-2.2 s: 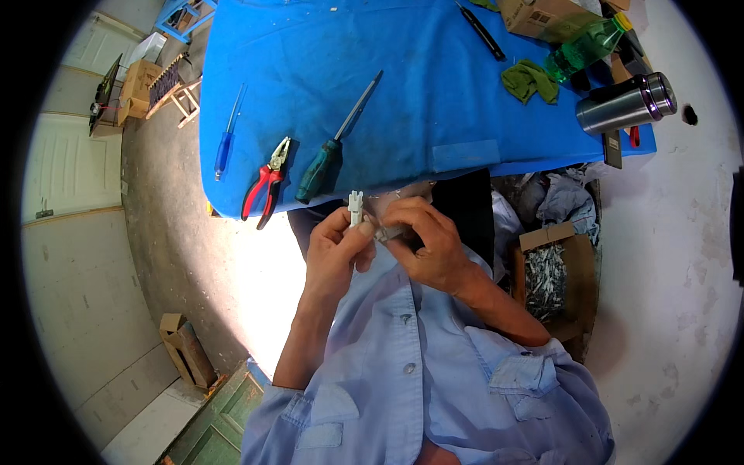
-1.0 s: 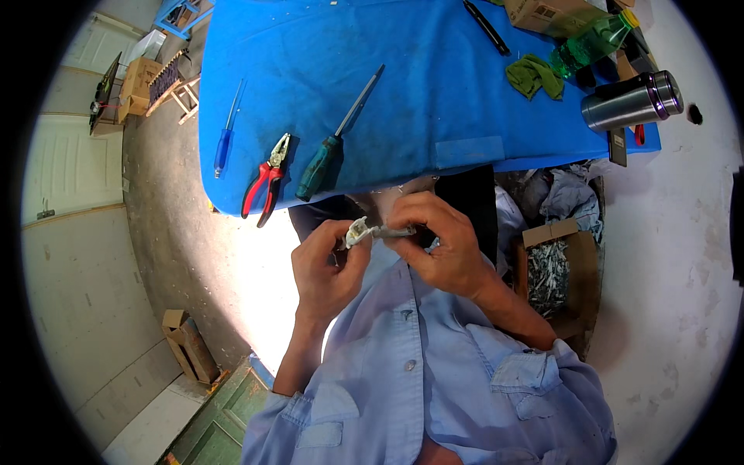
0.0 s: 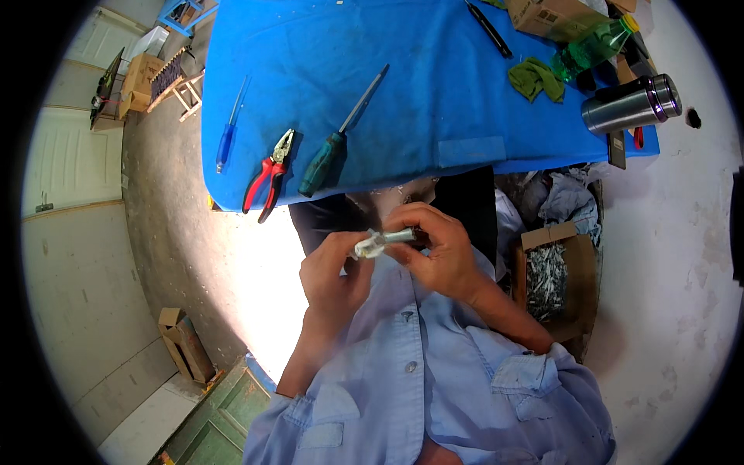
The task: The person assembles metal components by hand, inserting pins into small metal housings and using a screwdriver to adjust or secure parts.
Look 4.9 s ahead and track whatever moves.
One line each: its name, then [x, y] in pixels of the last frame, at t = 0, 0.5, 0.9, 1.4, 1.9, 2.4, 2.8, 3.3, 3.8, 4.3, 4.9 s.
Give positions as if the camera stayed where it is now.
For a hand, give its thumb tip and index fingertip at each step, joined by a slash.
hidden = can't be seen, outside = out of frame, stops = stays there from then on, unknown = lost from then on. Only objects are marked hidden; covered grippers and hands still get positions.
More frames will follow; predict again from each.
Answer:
white forked plastic piece: [366, 248] [354, 231] [352, 233] [356, 250] [354, 251] [359, 259] [367, 261] [363, 265] [360, 261] [355, 266] [350, 263]
small silver metal housing: [398, 236] [398, 239] [391, 251] [392, 261] [388, 265] [395, 257] [403, 251] [404, 251] [400, 256] [397, 260] [405, 251]
left hand: [368, 247]/[364, 240] [368, 240]/[370, 237] [369, 245]/[370, 245] [373, 260]/[372, 260] [369, 258]/[371, 259] [384, 265]/[376, 269] [381, 264]/[373, 266] [377, 262]/[370, 265] [379, 264]/[376, 264] [375, 266]/[374, 267] [370, 261]/[374, 268]
right hand: [388, 252]/[391, 225] [389, 251]/[384, 239] [399, 238]/[386, 240] [399, 248]/[385, 251] [396, 253]/[387, 254] [402, 246]/[394, 247] [405, 253]/[398, 244] [405, 255]/[398, 244] [404, 258]/[395, 250] [403, 266]/[396, 253] [405, 258]/[401, 241]

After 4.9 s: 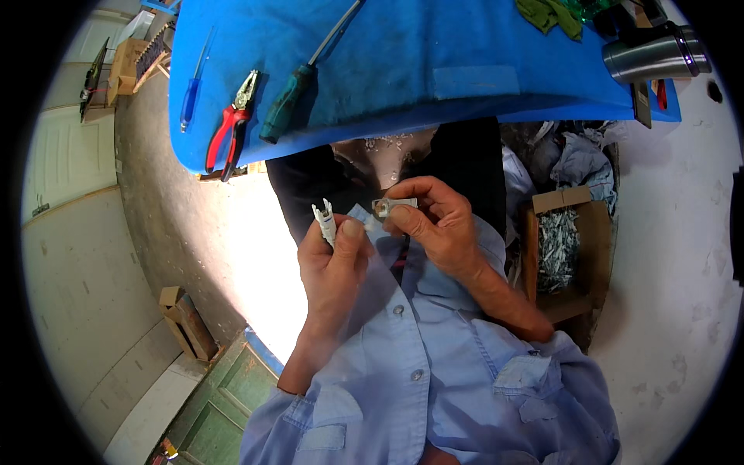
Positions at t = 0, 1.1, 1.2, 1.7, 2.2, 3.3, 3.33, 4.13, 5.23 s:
white forked plastic piece: [325, 222] [321, 203] [321, 203] [275, 192] [297, 76] hidden hidden hidden hidden
small silver metal housing: [394, 206] [389, 199] [389, 200] [384, 200] [409, 195] hidden hidden [495, 263] [489, 263]
tiny white plastic insert: [370, 224] [361, 204] [361, 205] [313, 180] [339, 75] hidden hidden hidden hidden
left hand: [349, 220]/[357, 228] [342, 202]/[352, 205] [341, 201]/[351, 204] [295, 181]/[301, 182] [332, 84]/[334, 76] [352, 122]/[339, 106] [349, 120]/[337, 104] [376, 102]/[386, 72] [379, 110]/[382, 76]
right hand: [394, 214]/[390, 194] [410, 211]/[387, 183] [406, 213]/[386, 182] [393, 208]/[376, 188] [418, 201]/[407, 188] [517, 205]/[516, 201] [516, 210]/[516, 208] [495, 257]/[493, 258] [496, 265]/[493, 263]

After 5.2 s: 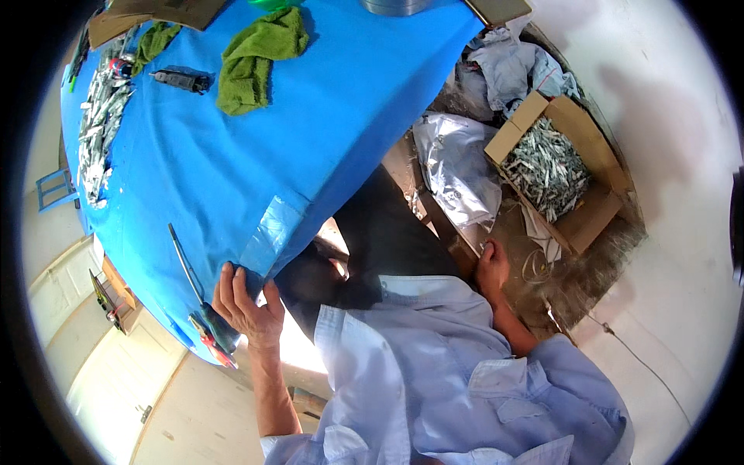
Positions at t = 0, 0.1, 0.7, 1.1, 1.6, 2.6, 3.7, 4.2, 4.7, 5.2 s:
small silver metal housing: [482, 246] [484, 248] [486, 241] [477, 240] [475, 238] [510, 235] [302, 309] stops
left hand: [262, 277]/[237, 268] [262, 276]/[238, 268] [254, 267]/[230, 259] [248, 263]/[221, 254] [254, 265]/[225, 255] [263, 264]/[239, 254] [286, 318]/[278, 315] [282, 314]/[279, 318] [281, 311]/[278, 311] [282, 314]/[281, 310]
right hand: [489, 245]/[488, 241] [491, 246]/[489, 242] [483, 238]/[490, 233] [474, 237]/[482, 233] [472, 235]/[479, 232] [505, 230]/[511, 227] [295, 315]/[291, 305] [299, 318]/[294, 309] stops

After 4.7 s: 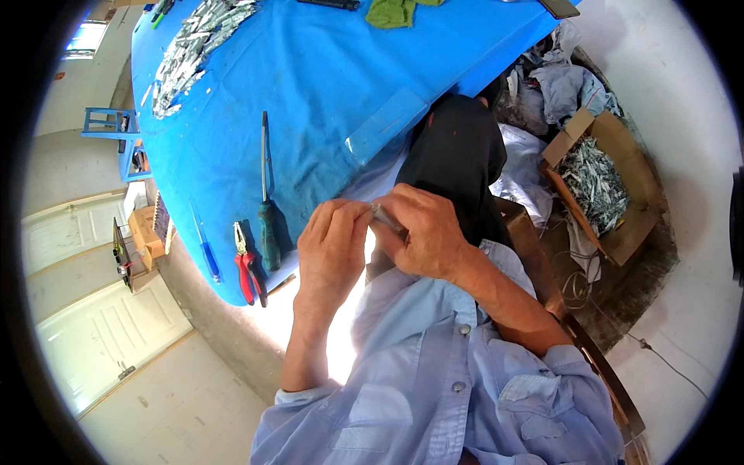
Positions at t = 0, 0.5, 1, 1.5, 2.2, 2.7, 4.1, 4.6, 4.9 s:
small silver metal housing: [388, 220] [387, 219] [386, 223] [390, 210] [392, 203] [386, 208] [375, 214] [386, 202] [388, 204]
left hand: [362, 213]/[361, 210] [362, 219]/[365, 210] [363, 222]/[366, 218] [337, 210]/[336, 212] [345, 223]/[343, 220] [374, 210]/[373, 200] [355, 217]/[354, 224] [317, 206]/[321, 212] [341, 220]/[339, 212]
right hand: [380, 225]/[381, 214] [379, 226]/[383, 215] [382, 232]/[381, 219] [381, 225]/[383, 212] [389, 215]/[382, 188] [385, 221]/[380, 192] [373, 231]/[374, 207] [387, 213]/[385, 196] [392, 213]/[386, 185]

